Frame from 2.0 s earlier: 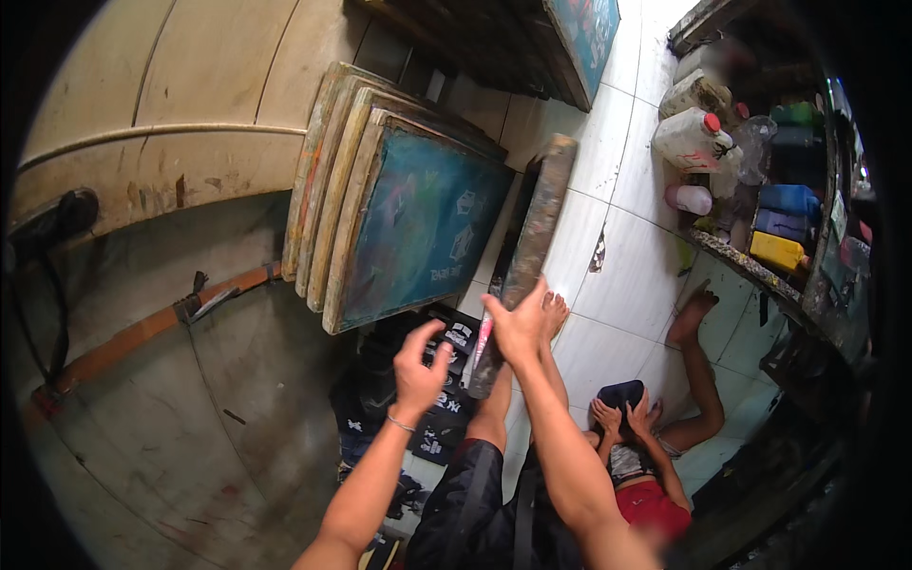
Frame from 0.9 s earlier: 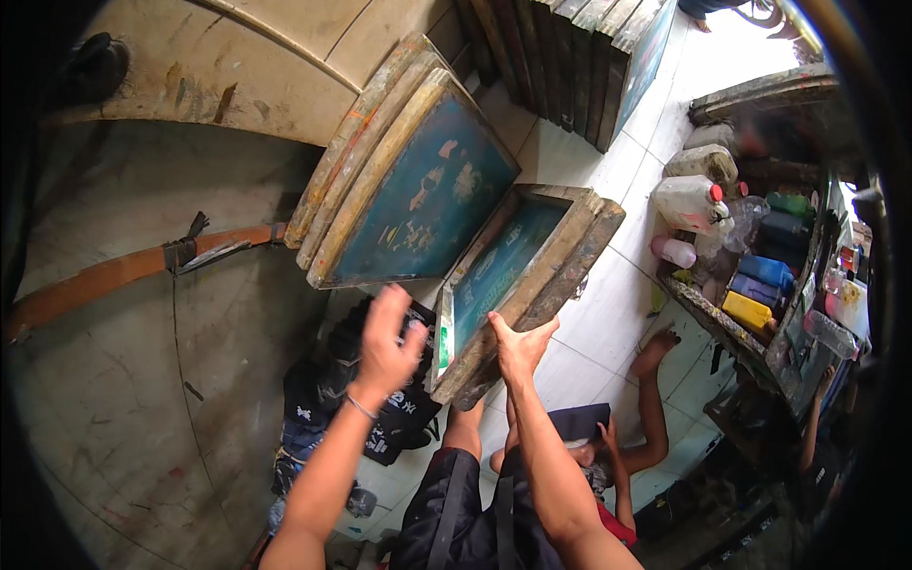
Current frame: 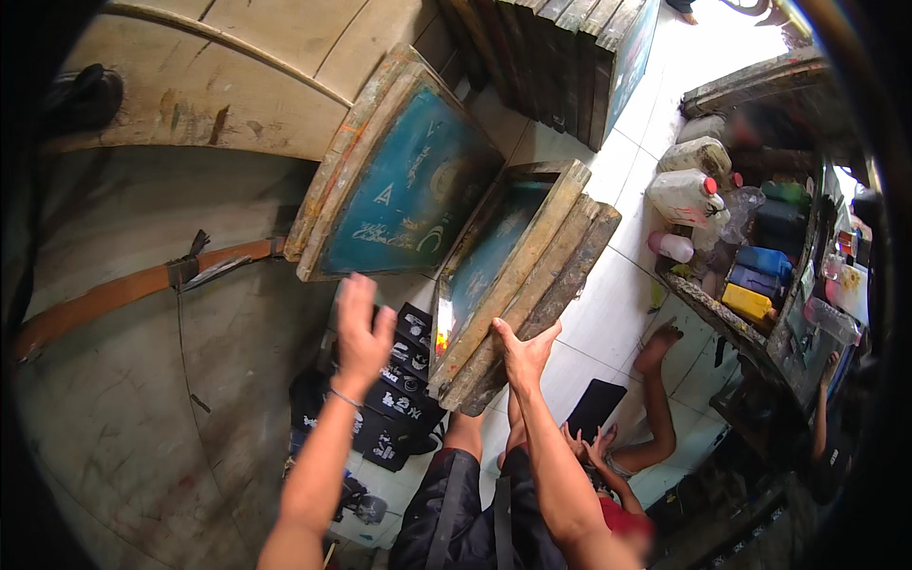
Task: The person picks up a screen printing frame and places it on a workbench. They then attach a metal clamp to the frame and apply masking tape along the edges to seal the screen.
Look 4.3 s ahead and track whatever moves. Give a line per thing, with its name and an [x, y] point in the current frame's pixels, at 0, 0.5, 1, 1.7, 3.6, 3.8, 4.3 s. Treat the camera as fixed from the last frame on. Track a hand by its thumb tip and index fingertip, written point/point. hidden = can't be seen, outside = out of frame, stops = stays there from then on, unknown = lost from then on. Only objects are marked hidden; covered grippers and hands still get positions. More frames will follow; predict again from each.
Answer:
dark-edged wooden screen frame: [556, 302] [559, 303] [578, 276] [555, 314] [414, 281] stops
wooden screen frame with teal mesh: [530, 295] [533, 296] [554, 275] [522, 292] [349, 248] [349, 248] hidden
wooden screen frame with dark teal mesh and small motifs: [502, 271] [504, 269] [504, 267] [462, 312] [316, 230] [316, 230] hidden
blue-green screen frame with cartoon stencils: [406, 182] [416, 186] [423, 208] outside outside outside outside
left hand: [392, 312]/[372, 278] [359, 271]/[335, 242] [410, 290]/[390, 282] outside outside outside outside
right hand: [500, 319]/[552, 310] [503, 318]/[567, 312] [513, 288]/[596, 298] [460, 314]/[554, 258] [501, 376]/[511, 362] [361, 521]/[368, 484] [337, 564]/[333, 530]

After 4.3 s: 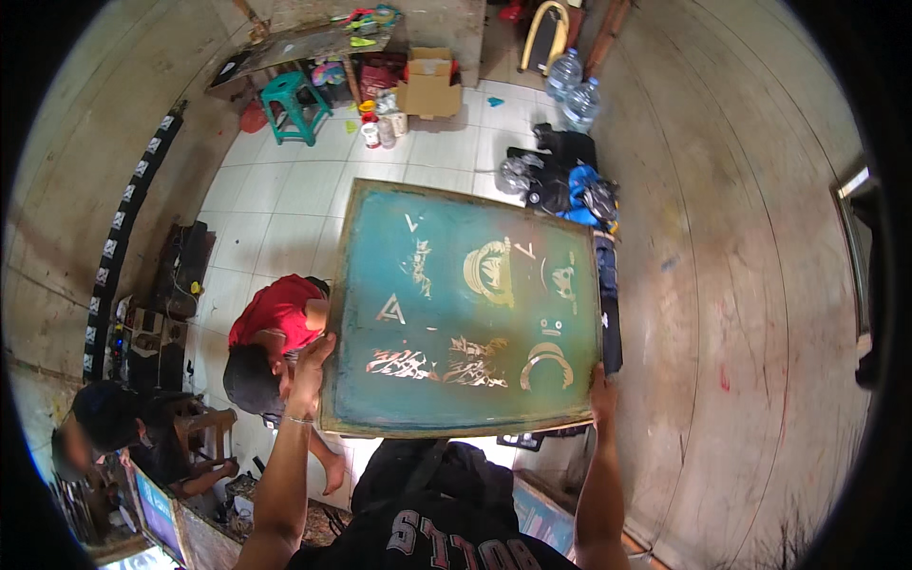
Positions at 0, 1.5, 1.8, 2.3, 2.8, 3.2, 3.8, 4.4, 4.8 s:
blue-green screen frame with cartoon stencils: [463, 311] [397, 117] [395, 110] [377, 107] [328, 72] [288, 118] [270, 103] [277, 37] [288, 21]
left hand: [328, 333]/[339, 334] [271, 214]/[285, 211] [287, 216]/[298, 206] [288, 209]/[298, 200] [257, 217]/[281, 218] [223, 214]/[237, 213] [238, 191]/[241, 191] [232, 88]/[228, 84] [235, 55]/[234, 52]
right hand: [595, 361]/[588, 381] [532, 151]/[526, 164] [525, 126]/[521, 140] [488, 114]/[496, 112] [419, 75]/[426, 58] [340, 78]/[331, 72] [313, 74]/[303, 72] [344, 21]/[351, 17] [351, 25]/[360, 30]

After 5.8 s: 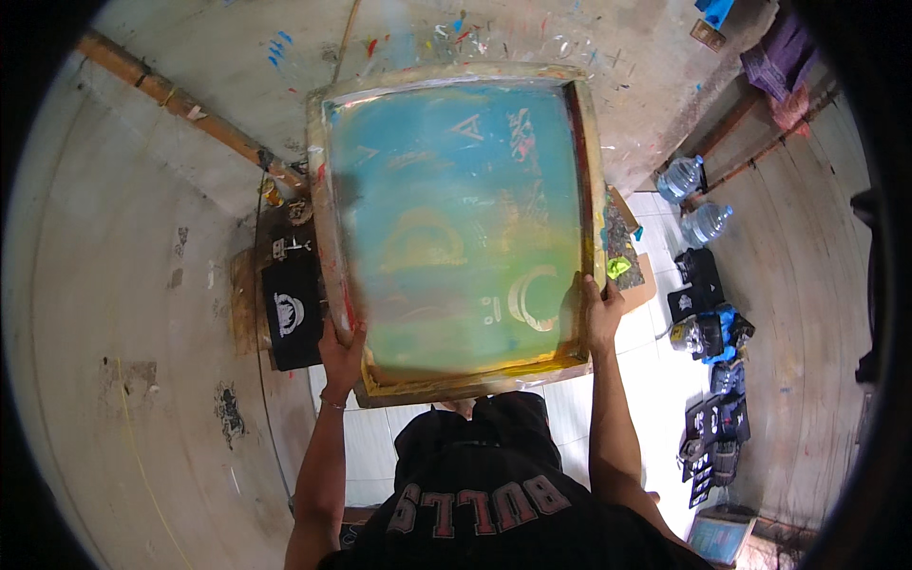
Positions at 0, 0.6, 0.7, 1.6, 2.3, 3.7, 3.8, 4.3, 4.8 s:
blue-green screen frame with cartoon stencils: [456, 235] [482, 230] [484, 220] [448, 322] [434, 308] [426, 254] [430, 247] [430, 231] [436, 240]
left hand: [363, 323]/[344, 305] [384, 319]/[369, 305] [393, 315]/[377, 301] [431, 411]/[427, 403] [447, 374]/[451, 370] [426, 332]/[435, 348] [416, 334]/[426, 353] [359, 335]/[330, 330] [334, 330]/[315, 322]
right hand: [588, 279]/[588, 275] [623, 281]/[623, 272] [635, 278]/[637, 267] [551, 344]/[566, 330] [536, 305]/[544, 300] [504, 270]/[516, 256] [510, 277]/[521, 263] [468, 379]/[478, 369] [454, 392]/[464, 380]

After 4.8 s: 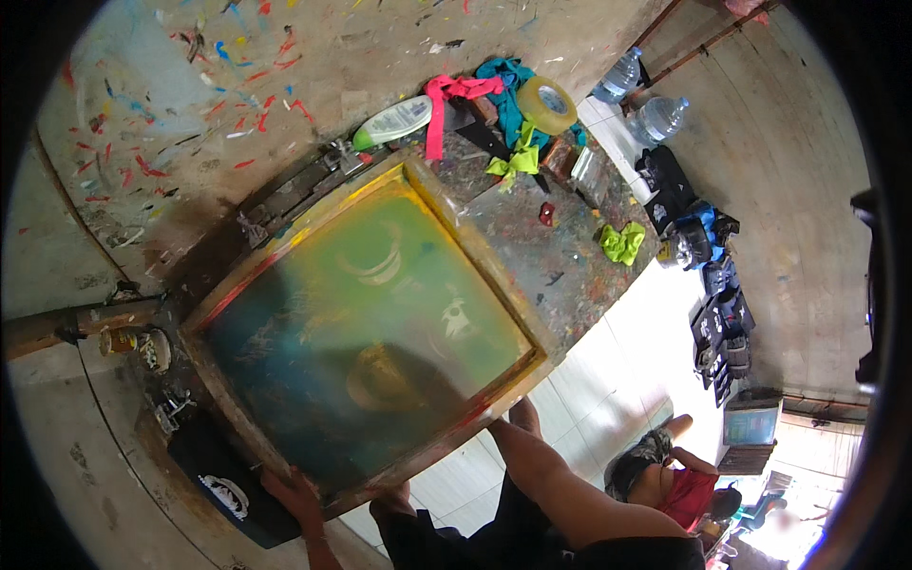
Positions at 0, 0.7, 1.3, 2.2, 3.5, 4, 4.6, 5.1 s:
blue-green screen frame with cartoon stencils: [368, 335] [386, 322] stops
lime green rag strip: [613, 241] [613, 241] [603, 221] [562, 221] [614, 240] [681, 251] [615, 311] [606, 276]
small metal-handled squeegee: [590, 171] [590, 171] [590, 171] [590, 171] [590, 171] [570, 166] [610, 282] [607, 285]
lime green cloth scrap: [516, 161] [516, 161] [516, 161] [489, 151] [503, 144] stops
left hand: [293, 467]/[266, 465] [272, 450]/[249, 446] [274, 458]/[259, 457] [248, 451]/[226, 443] [582, 192]/[575, 198] [558, 171]/[551, 179] [606, 258]/[604, 255] [600, 258]/[604, 258]
right hand: [460, 436]/[462, 412] [494, 440]/[496, 437] [615, 233]/[614, 226] [486, 159]/[488, 152] [631, 239]/[632, 238] [703, 258]/[704, 247] [635, 300]/[632, 292] [619, 292]/[620, 281]

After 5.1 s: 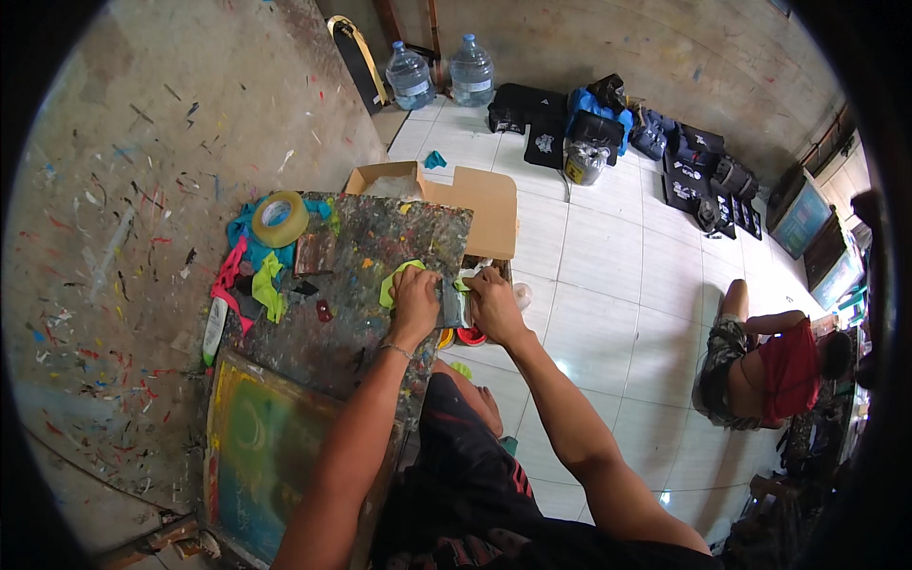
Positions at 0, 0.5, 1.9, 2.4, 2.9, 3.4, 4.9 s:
lime green rag strip: [463, 285] [495, 337] [492, 333] [492, 360] [464, 320] [464, 329] [463, 274]
right hand: [473, 296]/[464, 285] [488, 305]/[484, 308] [472, 283]/[467, 276] [476, 310]/[470, 303] [476, 320]/[472, 312] [473, 319]/[469, 315] [468, 298]/[465, 297]

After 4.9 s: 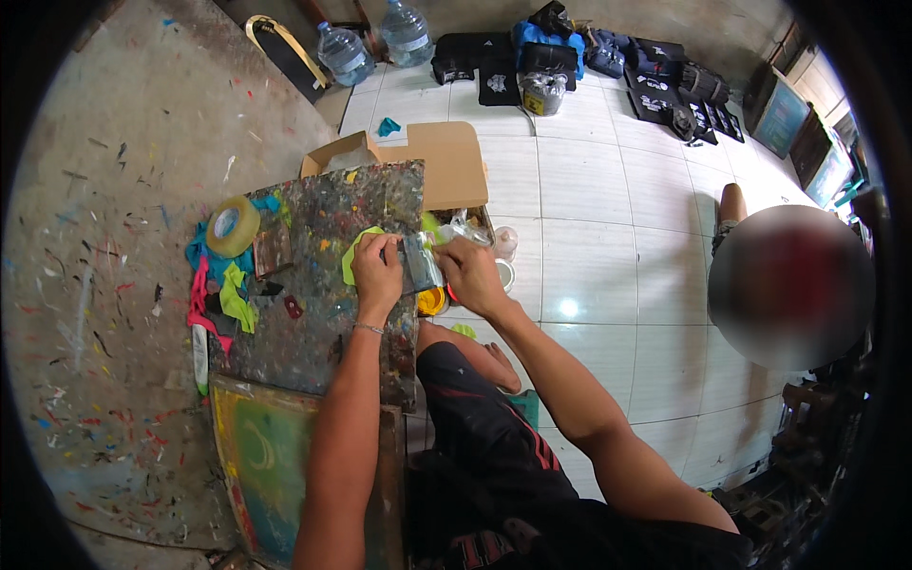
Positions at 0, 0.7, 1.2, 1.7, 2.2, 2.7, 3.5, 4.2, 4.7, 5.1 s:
lime green rag strip: [432, 231] [451, 339] [446, 335] [433, 302] [435, 289] [434, 274] [423, 247] [486, 275] [498, 296] [519, 314]
left hand: [391, 240]/[396, 238] [390, 241]/[394, 240] [390, 242]/[394, 241] [389, 242]/[393, 239] [389, 240]/[391, 240] [389, 241]/[393, 240] [387, 241]/[390, 241] [415, 294]/[418, 295] [496, 322]/[497, 293] [425, 295]/[409, 268]
right hand: [440, 255]/[437, 254] [445, 274]/[441, 265] [438, 272]/[439, 270] [444, 281]/[440, 276] [442, 279]/[441, 277] [441, 278]/[440, 273] [431, 253]/[431, 251] [504, 266]/[490, 261] [532, 286]/[517, 284] [529, 274]/[516, 273]

